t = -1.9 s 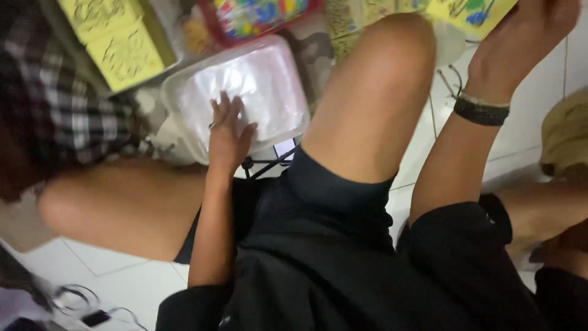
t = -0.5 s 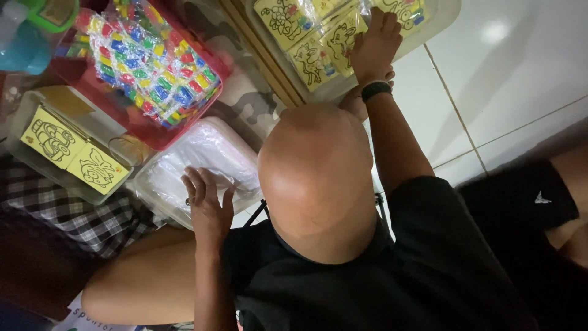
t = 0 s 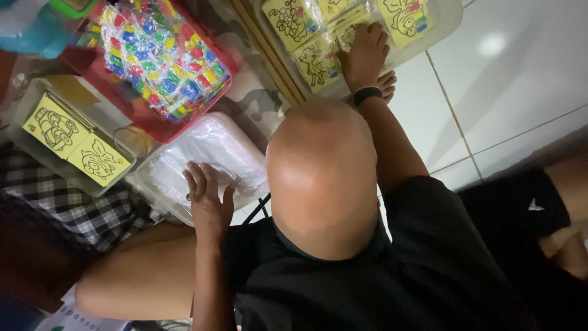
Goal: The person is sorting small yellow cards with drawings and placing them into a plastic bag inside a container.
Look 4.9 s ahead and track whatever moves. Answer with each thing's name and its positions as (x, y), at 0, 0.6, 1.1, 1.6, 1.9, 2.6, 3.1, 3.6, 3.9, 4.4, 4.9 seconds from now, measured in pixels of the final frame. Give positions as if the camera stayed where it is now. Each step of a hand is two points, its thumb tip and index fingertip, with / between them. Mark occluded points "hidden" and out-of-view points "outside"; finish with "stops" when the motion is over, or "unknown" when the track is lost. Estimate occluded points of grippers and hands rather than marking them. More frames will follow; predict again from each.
clear plastic bag: (204, 167) (204, 167) (193, 177) (187, 181) (178, 188) (184, 177) (174, 180) (183, 179) (185, 178) (187, 178) (188, 166)
left hand: (233, 185)/(206, 164) (217, 172)/(214, 168) (178, 187)/(179, 179) (188, 190)/(170, 179) (145, 198)/(136, 194) (170, 189)/(140, 176) (161, 190)/(163, 182) (169, 185)/(171, 183) (170, 187)/(168, 175) (175, 182)/(174, 182) (181, 174)/(182, 171)
right hand: (342, 52)/(358, 30) (358, 45)/(360, 30) (145, 184)/(110, 176) (161, 181)/(156, 176) (166, 176)/(164, 173) (176, 175)/(174, 174) (162, 180)/(125, 165) (167, 183)/(145, 167) (168, 179)/(153, 172) (171, 179)/(163, 176) (123, 156)/(118, 158)

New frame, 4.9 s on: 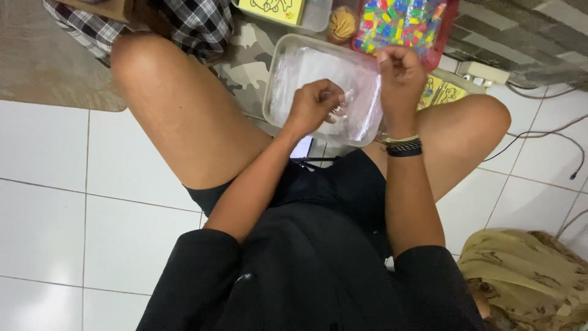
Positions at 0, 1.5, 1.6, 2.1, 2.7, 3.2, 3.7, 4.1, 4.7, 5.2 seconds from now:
clear plastic bag: (344, 101) (354, 115) (352, 115) (343, 112) (350, 118) (350, 119) (351, 122) (352, 118) (350, 116) (353, 109)
yellow card with car drawing: hidden hidden hidden (429, 50) (401, 55) (398, 67) (382, 81) (368, 91) (349, 118) (351, 112)
left hand: (341, 101)/(342, 100) (354, 102)/(355, 102) (354, 101)/(356, 102) (346, 99)/(348, 95) (352, 111)/(354, 107) (354, 111)/(355, 106) (352, 112)/(355, 105) (350, 111)/(352, 105) (351, 107)/(352, 101) (349, 112)/(351, 106)
right hand: (379, 58)/(380, 56) outside outside (457, 64)/(465, 56) (428, 64)/(436, 60) (425, 69)/(433, 55) (406, 75)/(409, 54) (393, 83)/(394, 69) (369, 99)/(368, 93) (373, 92)/(374, 90)

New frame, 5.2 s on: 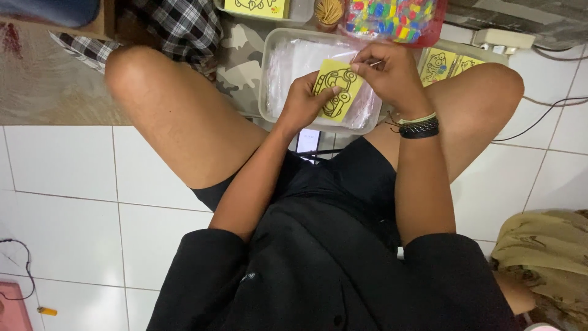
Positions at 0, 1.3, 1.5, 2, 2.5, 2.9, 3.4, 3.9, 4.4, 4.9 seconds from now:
clear plastic bag: (339, 87) (335, 67) (335, 65) (334, 67) (332, 68) (340, 74) (337, 73) (339, 75) (340, 77) (336, 74)
yellow card with car drawing: (337, 90) (335, 71) (334, 69) (333, 70) (331, 72) (339, 78) (336, 76) (338, 78) (339, 80) (335, 77)
strip of multicoloured paint packets: hidden hidden hidden hidden outside (387, 19) (365, 33) (360, 44) (356, 55) (348, 69)
left hand: (336, 91)/(338, 85) (330, 76)/(331, 71) (328, 76)/(330, 71) (326, 76)/(327, 67) (326, 78)/(327, 71) (331, 83)/(331, 74) stops
right hand: (355, 66)/(356, 64) (413, 5)/outside (422, 3)/outside outside outside (379, 24)/(378, 12) (371, 42)/(372, 30) (370, 47)/(366, 33) (365, 55)/(363, 45) (354, 63)/(357, 45)

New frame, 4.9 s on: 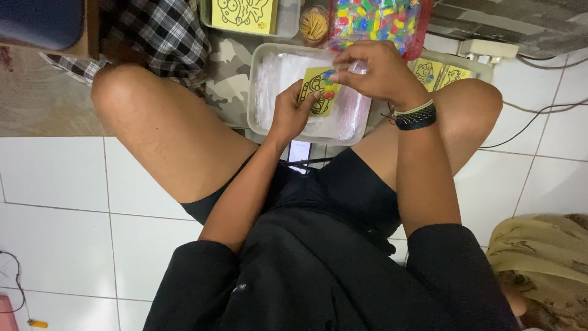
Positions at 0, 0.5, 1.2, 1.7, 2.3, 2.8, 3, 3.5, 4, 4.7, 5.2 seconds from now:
clear plastic bag: (320, 89) (320, 81) (338, 66) (321, 68) (324, 82) (299, 57) (295, 56) (293, 58) (294, 57) (304, 62) (308, 63)
yellow card with car drawing: (319, 92) (319, 85) (336, 72) (320, 75) (325, 85) (300, 62) (296, 62) (294, 64) (295, 63) (303, 68) (308, 69)
strip of multicoloured paint packets: (329, 85) (330, 89) (349, 86) (332, 84) (335, 96) (316, 71) (312, 71) (310, 73) (311, 73) (316, 77) (319, 78)
small wooden stick: hidden hidden hidden hidden hidden hidden hidden (311, 24) (318, 24) (328, 30) (333, 24)
left hand: (316, 96)/(317, 92) (315, 92)/(317, 87) (327, 100)/(328, 89) (318, 87)/(318, 82) (322, 92)/(323, 79) (297, 71)/(295, 61) (295, 72)/(293, 62) (293, 74)/(292, 68) (293, 74)/(292, 67) (300, 77)/(299, 67) (303, 77)/(303, 70)
right hand: (335, 80)/(337, 62) (346, 51)/(354, 22) (364, 47)/(363, 53) (348, 63)/(345, 62) (344, 68)/(347, 73) (335, 39)/(329, 28) (334, 44)/(322, 22) (317, 34)/(317, 23) (331, 43)/(325, 36) (336, 29)/(335, 26) (332, 28)/(341, 28)

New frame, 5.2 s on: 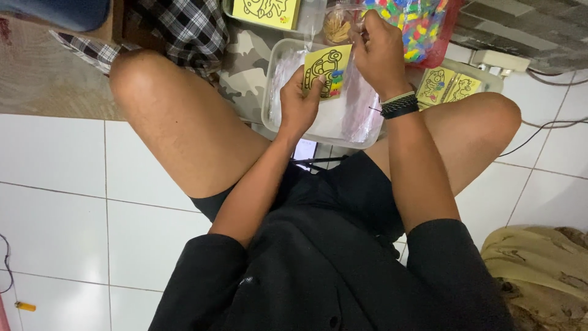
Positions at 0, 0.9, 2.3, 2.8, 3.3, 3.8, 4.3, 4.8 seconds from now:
clear plastic bag: (327, 66) (336, 77) (343, 78) (347, 90) (348, 97) (345, 90) (344, 76) (345, 76)
yellow card with car drawing: (326, 73) (335, 82) (341, 82) (347, 91) (348, 99) (344, 93) hidden hidden
strip of multicoloured paint packets: (336, 83) (339, 91) (350, 95) hidden hidden hidden hidden hidden
small wooden stick: (356, 29) (372, 34) hidden hidden hidden hidden hidden hidden
left hand: (320, 81)/(321, 73) (328, 88)/(330, 79) (338, 87)/(338, 77) (349, 94)/(347, 77) (343, 87)/(343, 85) (334, 81)/(332, 83) (331, 77)/(327, 85) (332, 76)/(328, 72)
right hand: (355, 33)/(365, 34) (381, 43)/(386, 43) (374, 56)/(397, 18) (366, 74)/(364, 79) (355, 84)/(357, 88) (357, 79)/(357, 81) (360, 75)/(359, 79) (361, 70)/(356, 76)

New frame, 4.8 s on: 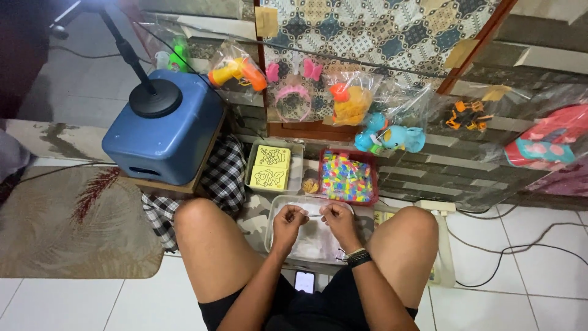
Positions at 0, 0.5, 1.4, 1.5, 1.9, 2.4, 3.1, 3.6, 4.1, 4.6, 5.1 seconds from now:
clear plastic bag: (313, 212) (315, 199) (314, 184) (312, 183) (309, 189) (305, 192) (308, 194) (320, 191) (403, 196) (451, 299) (404, 268)
yellow card with car drawing: hidden hidden (314, 187) (312, 186) (308, 190) (305, 192) (308, 194) (320, 191) (403, 196) (451, 299) (404, 268)
strip of multicoloured paint packets: hidden hidden (323, 191) (322, 190) (315, 196) (310, 196) (317, 199) (334, 199) (412, 203) (450, 311) hidden
left hand: (304, 212)/(302, 211) (306, 198)/(299, 184) (301, 186)/(307, 174) (300, 184)/(305, 173) (298, 187)/(302, 173) (295, 184)/(298, 178) (297, 184)/(296, 183) (299, 215)/(299, 203) (294, 244)/(302, 225) stops
right hand: (323, 209)/(321, 213) (331, 197)/(331, 200) (333, 181)/(340, 161) (329, 184)/(334, 165) (324, 187)/(323, 182) (321, 191)/(321, 186) (323, 191)/(325, 185) (335, 187)/(338, 181) (416, 200)/(416, 196) (467, 308)/(469, 308) (416, 271)/(418, 268)

